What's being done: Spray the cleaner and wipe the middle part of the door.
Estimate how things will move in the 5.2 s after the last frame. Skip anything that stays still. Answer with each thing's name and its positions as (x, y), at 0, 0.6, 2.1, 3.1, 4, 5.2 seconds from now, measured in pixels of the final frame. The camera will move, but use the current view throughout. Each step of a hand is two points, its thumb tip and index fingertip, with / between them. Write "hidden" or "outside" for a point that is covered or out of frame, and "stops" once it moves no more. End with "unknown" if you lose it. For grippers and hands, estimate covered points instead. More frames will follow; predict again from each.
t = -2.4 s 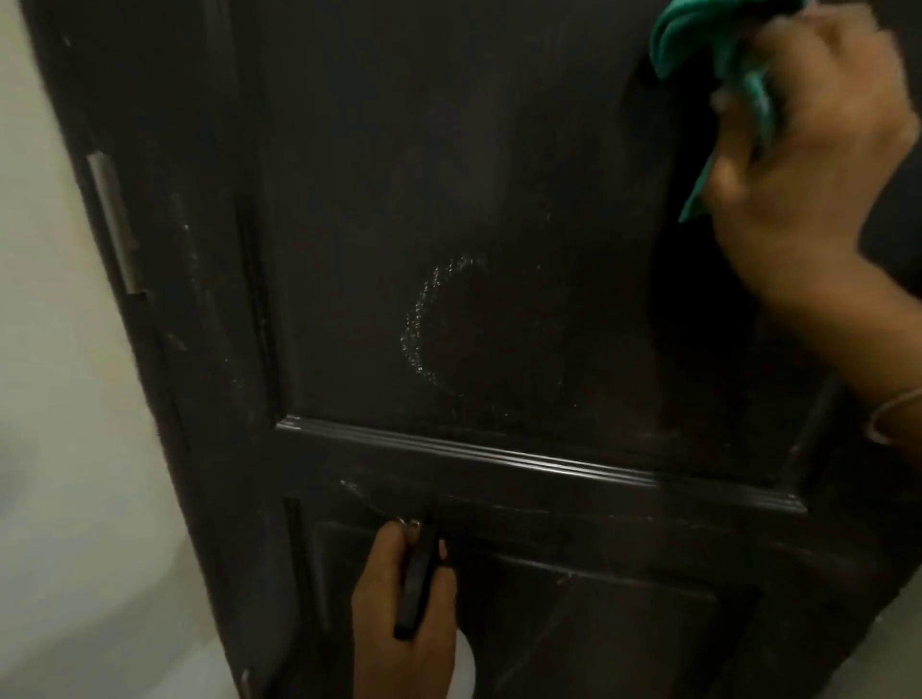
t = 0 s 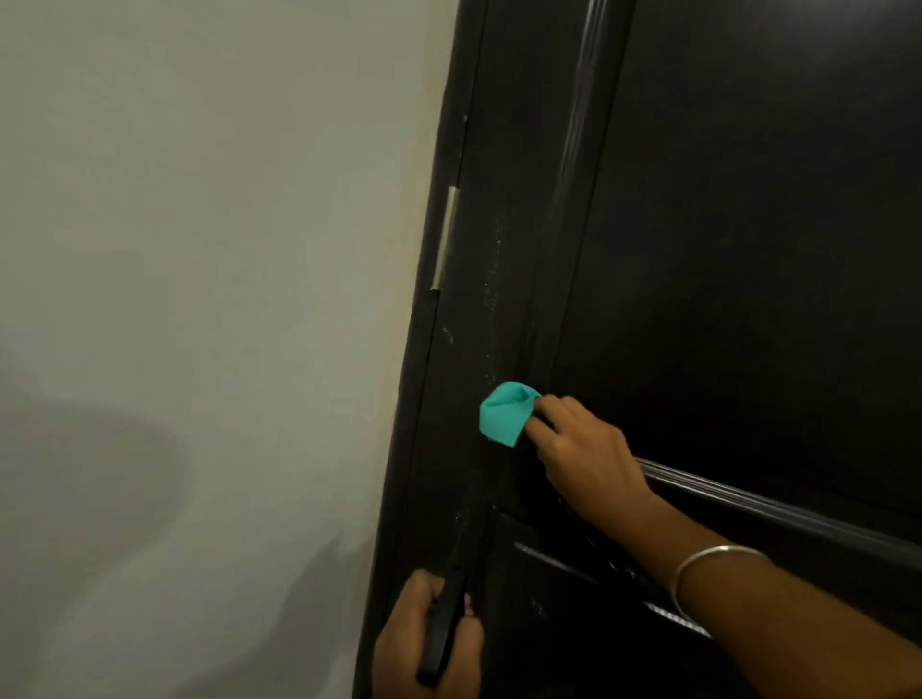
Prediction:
teal cleaning cloth: (509, 412) (619, 211) (534, 163) (415, 588) (393, 657) outside
white spray bottle with black trigger: (439, 649) (437, 528) (411, 616) outside outside outside
left hand: (473, 593)/(469, 610) (461, 444)/(462, 462) (432, 535)/(431, 548) (395, 679)/(393, 688) outside outside
right hand: (549, 470)/(530, 426) (650, 247)/(646, 198) (553, 175)/(559, 152) (455, 613)/(441, 581) (439, 683)/(422, 657) outside

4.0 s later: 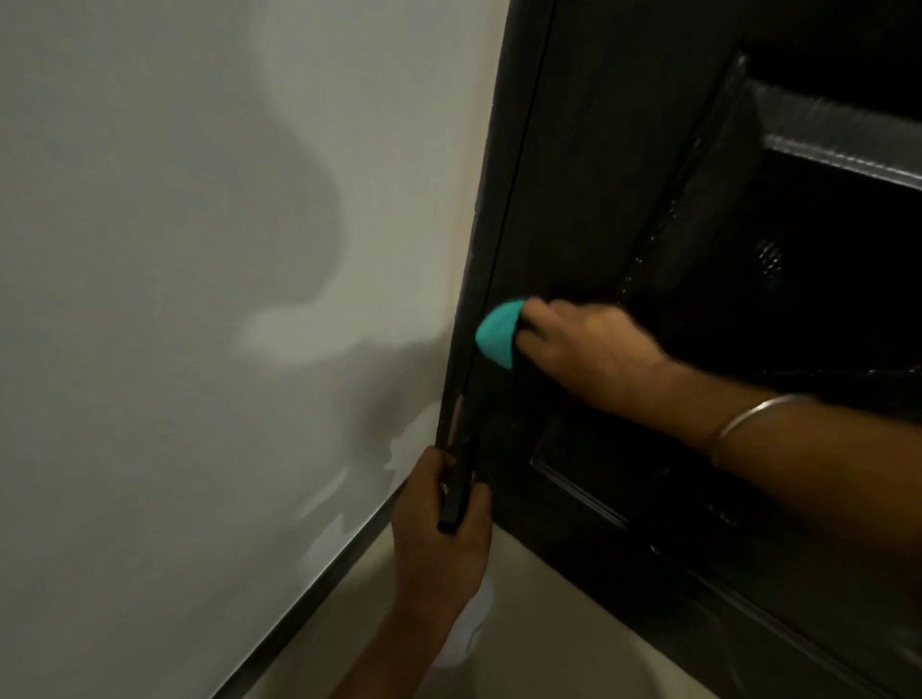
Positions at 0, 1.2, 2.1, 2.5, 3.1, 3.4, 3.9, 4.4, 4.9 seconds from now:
teal cleaning cloth: (500, 333) (463, 428) (574, 371) (594, 342) (771, 116) outside outside hidden outside
white spray bottle with black trigger: (457, 536) (427, 551) (476, 559) (496, 526) (632, 406) (754, 367) (889, 318) outside outside
left hand: (484, 481)/(478, 490) (444, 515)/(436, 528) (499, 517)/(489, 488) (531, 483)/(518, 473) (683, 296)/(674, 309) (811, 227)/(843, 228) outside outside outside
right hand: (557, 364)/(538, 335) (491, 439)/(479, 422) (609, 395)/(591, 376) (625, 370)/(613, 347) (850, 203)/(832, 128) outside outside unknown

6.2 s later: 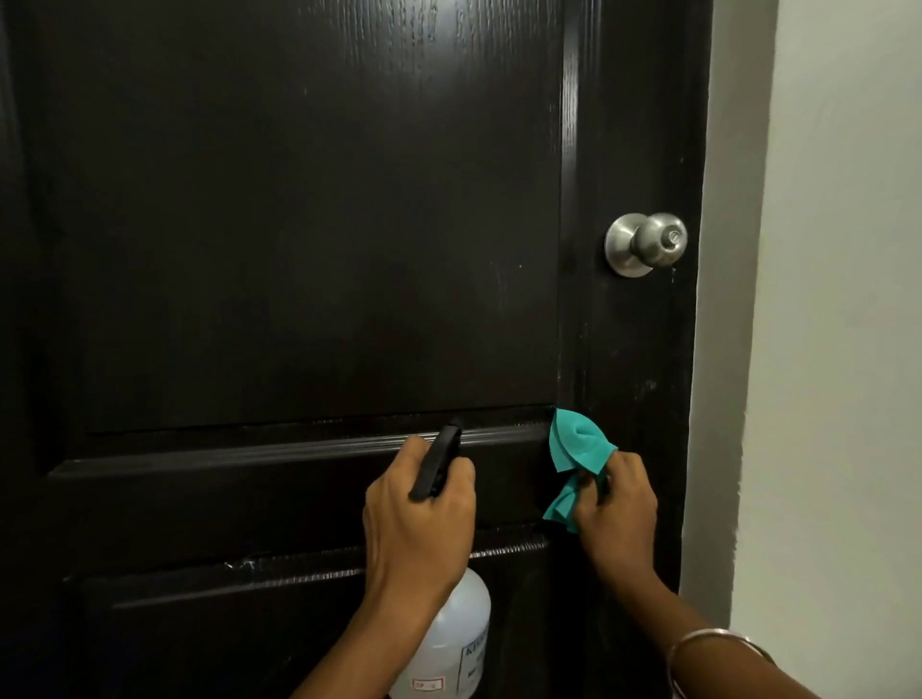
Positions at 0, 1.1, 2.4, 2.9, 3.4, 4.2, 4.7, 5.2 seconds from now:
teal cleaning cloth: (576, 454) (459, 386) (613, 419) (535, 544) outside (387, 577) outside outside
white spray bottle with black trigger: (438, 562) (441, 467) (472, 680) outside outside outside outside outside
left hand: (456, 464)/(453, 489) (475, 429)/(474, 429) (478, 583)/(485, 595) outside outside outside outside outside
right hand: (585, 478)/(589, 452) (471, 405)/(467, 383) (626, 449)/(630, 411) (548, 576)/(557, 547) outside (404, 580)/(410, 565) outside outside

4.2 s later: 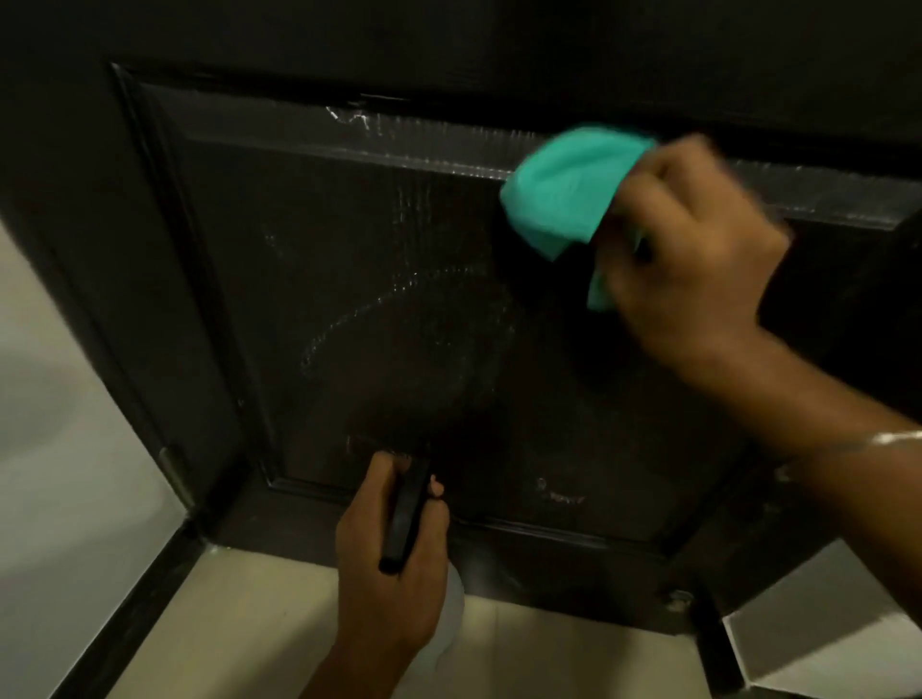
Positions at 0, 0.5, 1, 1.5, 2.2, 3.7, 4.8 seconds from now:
teal cleaning cloth: (573, 195) (462, 389) (399, 461) (311, 338) (237, 394) (636, 479) (840, 465)
white spray bottle with black trigger: (413, 555) (373, 567) (290, 563) (284, 578) (229, 623) (409, 630) (593, 672)
left hand: (434, 493)/(440, 493) (387, 494)/(395, 488) (309, 503)/(311, 496) (300, 521)/(300, 519) (249, 566)/(248, 569) (427, 592)/(433, 577) (613, 634)/(612, 621)
right hand: (607, 198)/(614, 188) (494, 397)/(483, 377) (424, 490)/(410, 461) (332, 343)/(339, 331) (274, 414)/(266, 398) (630, 516)/(650, 486) (832, 506)/(862, 480)

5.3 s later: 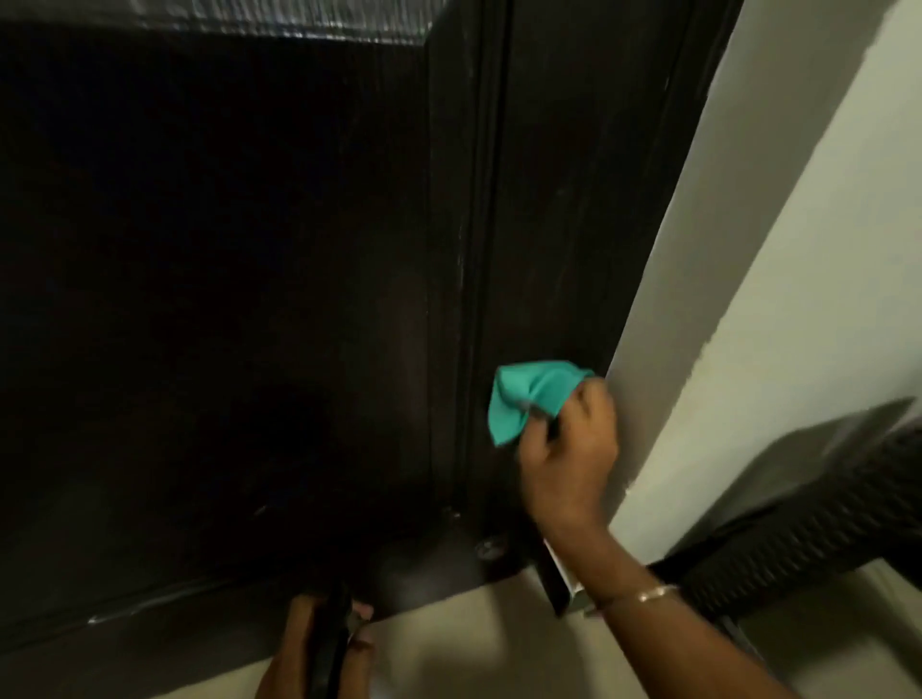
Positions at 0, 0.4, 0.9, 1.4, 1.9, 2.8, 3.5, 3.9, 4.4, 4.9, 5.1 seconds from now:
teal cleaning cloth: (533, 395) (381, 235) (336, 392) (148, 570) (28, 690) outside (426, 556) (488, 553) (465, 442) outside hidden
white spray bottle with black trigger: (329, 656) (268, 698) outside outside outside outside outside outside outside hidden hidden
right hand: (538, 415)/(539, 396) (363, 262)/(386, 283) (340, 401)/(341, 367) (227, 602)/(159, 572) (125, 696)/(54, 688) outside (453, 600)/(428, 597) (508, 576)/(487, 553) (473, 479)/(465, 437) outside unknown

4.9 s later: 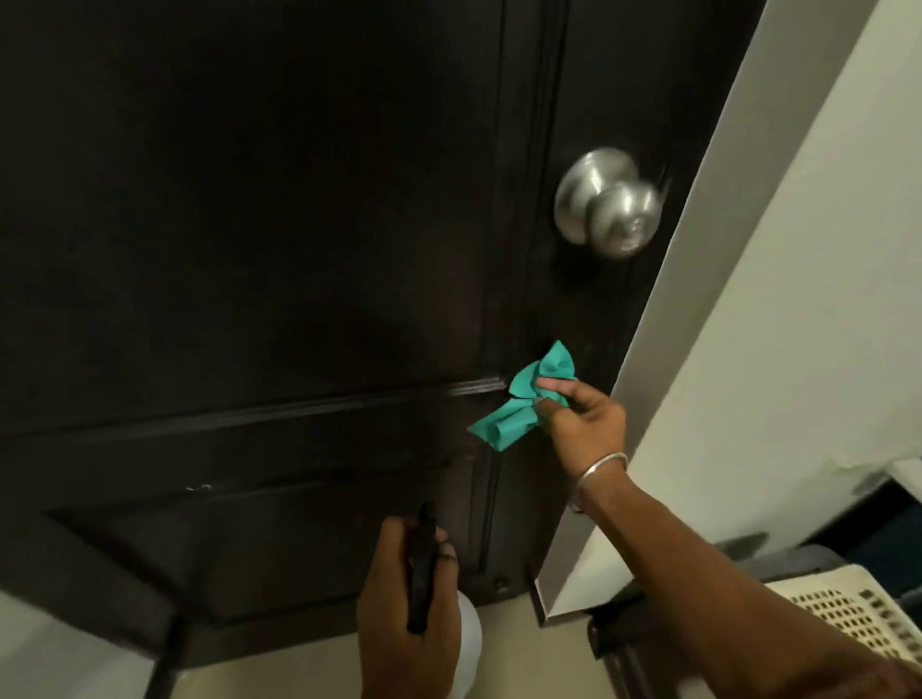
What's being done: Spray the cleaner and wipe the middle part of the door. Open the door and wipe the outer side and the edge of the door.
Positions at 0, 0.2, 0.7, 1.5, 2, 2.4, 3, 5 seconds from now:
teal cleaning cloth: (529, 399) (553, 302) (600, 287) (619, 170) (661, 157) (633, 193) outside hidden
white spray bottle with black trigger: (432, 605) (446, 535) (561, 236) (667, 372) outside outside hidden hidden
dark paneled door with silver knob: (317, 274) (317, 274) (317, 274) (317, 274) (317, 274) (233, 138) (141, 27) hidden
left hand: (453, 543)/(446, 521) (464, 458)/(463, 444) (558, 124)/(561, 111) (610, 197)/(648, 176) (690, 390)/(729, 387) outside unknown
right hand: (541, 400)/(541, 384) (591, 297)/(594, 277) (609, 185)/(615, 236) (620, 271)/(620, 206) (642, 190)/(685, 161) (634, 260)/(613, 209) outside unknown

